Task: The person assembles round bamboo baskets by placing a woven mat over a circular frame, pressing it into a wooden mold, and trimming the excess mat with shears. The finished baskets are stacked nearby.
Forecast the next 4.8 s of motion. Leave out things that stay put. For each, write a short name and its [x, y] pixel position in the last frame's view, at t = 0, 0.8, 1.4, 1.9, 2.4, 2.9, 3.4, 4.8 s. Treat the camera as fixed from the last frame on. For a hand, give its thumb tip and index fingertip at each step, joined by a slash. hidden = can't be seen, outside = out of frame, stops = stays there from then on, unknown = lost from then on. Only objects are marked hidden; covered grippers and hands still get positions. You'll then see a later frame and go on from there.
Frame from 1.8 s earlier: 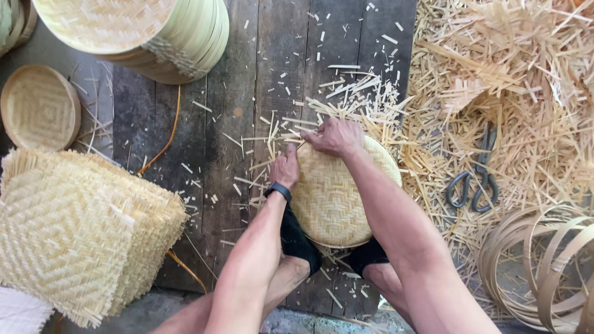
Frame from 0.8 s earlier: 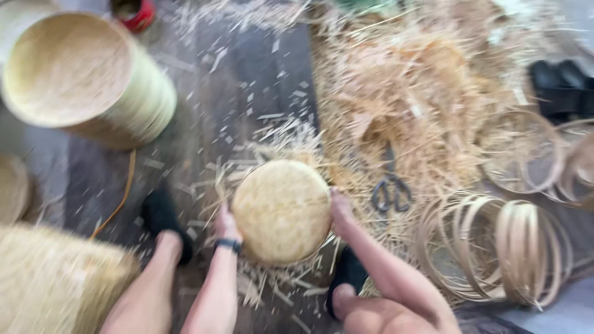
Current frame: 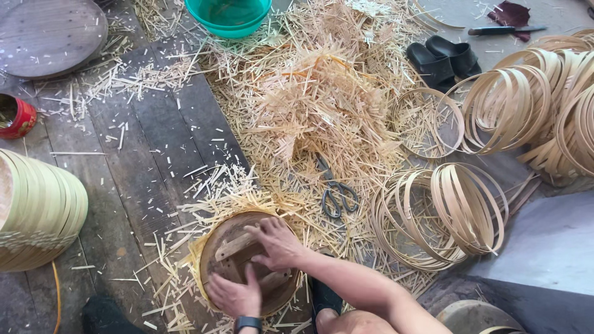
round woven bamboo basket: [249, 263] [253, 267] [244, 262] [244, 264] [246, 269] [247, 269] [244, 276] [243, 280]
round wooden mold: [251, 263] [253, 267] [244, 262] [244, 264] [246, 269] [247, 269] [244, 276] [243, 280]
metal shears: [334, 188] [334, 188] [329, 206] [320, 250] [296, 235] [289, 228] [291, 231] [295, 236]
left hand: [241, 269]/[205, 273] [249, 257]/[218, 248] [277, 251]/[237, 232] [276, 259]/[243, 238] [279, 266]/[246, 241] [277, 286]/[259, 246] [270, 297]/[258, 254] [274, 299]/[252, 263]
right hand: [262, 250]/[255, 222] [305, 211]/[307, 206] [333, 226]/[341, 216] [319, 259]/[326, 243] [300, 236]/[309, 223] [299, 230]/[305, 219] [297, 233]/[302, 219] [299, 236]/[303, 220]

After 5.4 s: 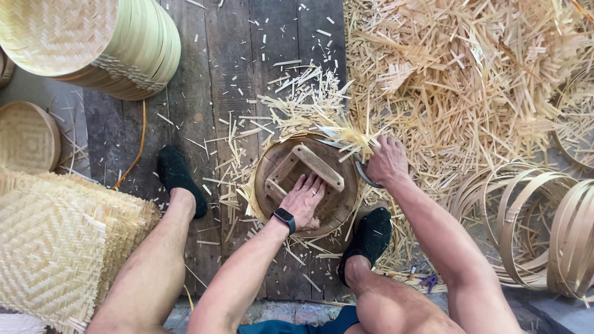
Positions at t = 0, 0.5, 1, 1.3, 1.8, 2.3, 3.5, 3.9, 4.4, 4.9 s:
metal shears: [353, 153] [358, 168] [356, 164] [363, 157] [371, 161] [366, 163] [359, 159] [421, 153] stops
left hand: [314, 224]/[320, 180] [339, 184]/[301, 156] [328, 204]/[312, 162] [325, 215]/[320, 170] [335, 184]/[296, 167] [339, 204]/[312, 169] [309, 239]/[321, 193] [314, 157]/[311, 157] [325, 145]/[317, 142] [267, 158]/[262, 158]
right hand: [371, 164]/[378, 142] [361, 169]/[379, 147] [365, 168]/[375, 157] [367, 169]/[383, 155] [372, 176]/[389, 161] [365, 172]/[381, 158] [365, 167]/[376, 159] [413, 172]/[439, 164] [349, 183]/[351, 187] [348, 201]/[350, 199]

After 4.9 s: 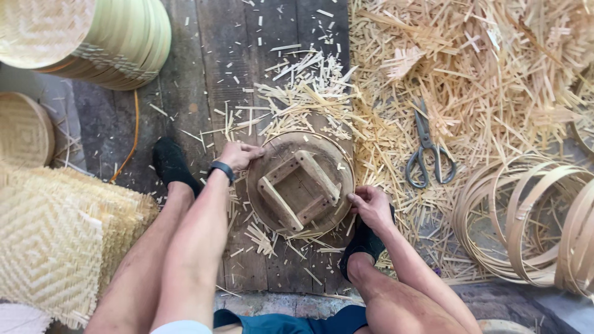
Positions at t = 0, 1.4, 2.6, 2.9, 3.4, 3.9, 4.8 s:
round woven bamboo basket: [301, 184] [302, 173] [295, 145] [331, 165] [327, 172] [263, 77] outside
round wooden mold: [301, 184] [306, 166] [340, 148] [350, 152] stops
left hand: [266, 149]/[261, 149] [286, 213]/[283, 213] [231, 119]/[239, 123] [274, 126]/[267, 128] [361, 217]/[362, 198] [231, 142]/[235, 133] [68, 44]/[74, 34]
right hand: [350, 194]/[352, 192] [349, 182]/[357, 175] [397, 150]/[362, 149] [413, 180]/[386, 179] [371, 135]/[380, 125] [409, 172]/[431, 161] [376, 190]/[380, 185]

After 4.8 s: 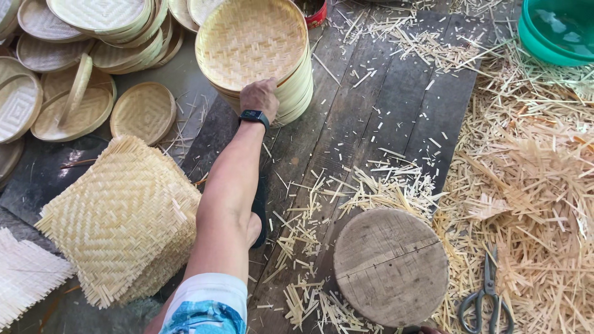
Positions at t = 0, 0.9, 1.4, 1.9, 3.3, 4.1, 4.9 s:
round wooden mold: [391, 266] [397, 252] [374, 239] [374, 239] [374, 239] hidden hidden
square woven bamboo mat: [113, 221] [113, 221] [106, 211] [316, 202] [407, 261] [370, 232] [364, 225]
left hand: [268, 90]/[274, 86] [190, 248]/[150, 208] [144, 246]/[137, 243] [312, 259]/[306, 258] [385, 295]/[386, 293] [337, 223]/[328, 215] [325, 211]/[303, 189]
right hand: [422, 314]/[429, 310] [420, 294]/[414, 296] [377, 311]/[371, 313] [441, 291]/[417, 284] [366, 275]/[375, 250] outside outside

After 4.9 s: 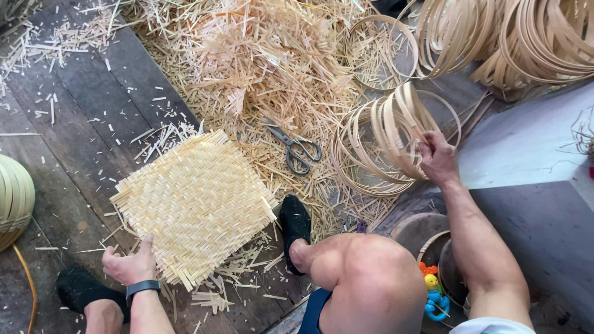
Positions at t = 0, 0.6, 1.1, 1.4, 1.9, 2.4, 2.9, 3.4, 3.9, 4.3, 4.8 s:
square woven bamboo mat: [195, 206] [208, 196] [208, 196] [208, 196] [208, 196] [208, 196] [208, 196] [208, 196] [208, 196] [216, 184] [228, 193]
bamboo hoop: [413, 128] [212, 148] [183, 209] [168, 203] [163, 207] [183, 207] [186, 200] [187, 201] [177, 203] [196, 190] [216, 192]
left hand: [149, 238]/[109, 250] [135, 187]/[164, 178] [99, 232]/[117, 249] [99, 234]/[114, 250] [108, 245]/[116, 240] [147, 242]/[140, 239] [153, 237]/[145, 238] [155, 236]/[148, 237] [149, 235]/[132, 234] [169, 151]/[170, 148] [186, 148]/[188, 152]
right hand: [423, 144]/[424, 136] [291, 202]/[276, 197] [230, 128]/[249, 148] [234, 136]/[248, 161] [221, 167]/[221, 160] [233, 173]/[232, 164] [232, 168]/[236, 162] [232, 168]/[235, 163] [209, 192]/[209, 173] [215, 245]/[196, 228] [194, 141]/[201, 143]

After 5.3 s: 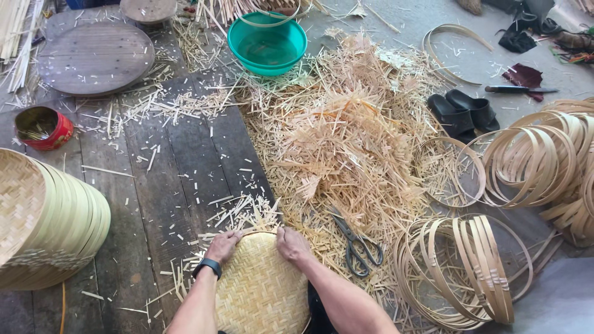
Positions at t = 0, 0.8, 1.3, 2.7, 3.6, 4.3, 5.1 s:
metal shears: [355, 243] [355, 243] [355, 243] [355, 243] [355, 243] [315, 274] [312, 270]
square woven bamboo mat: [260, 283] [259, 281] [256, 294] [264, 304] [267, 305] [254, 300] [254, 306]
bamboo hoop: [260, 286] [259, 283] [256, 295] [264, 301] [267, 303] [254, 301] [254, 304]
left hand: [240, 232]/[241, 234] [203, 269]/[210, 288] [198, 269]/[198, 281] [204, 300]/[218, 292] [259, 307]/[227, 294] [289, 294]/[250, 270] [289, 323]/[269, 277]
right hand: [280, 227]/[283, 238] [207, 254]/[237, 252] [253, 260]/[258, 247] [311, 261]/[303, 270] [303, 258]/[303, 247] [317, 285]/[328, 272] [317, 275]/[325, 266]

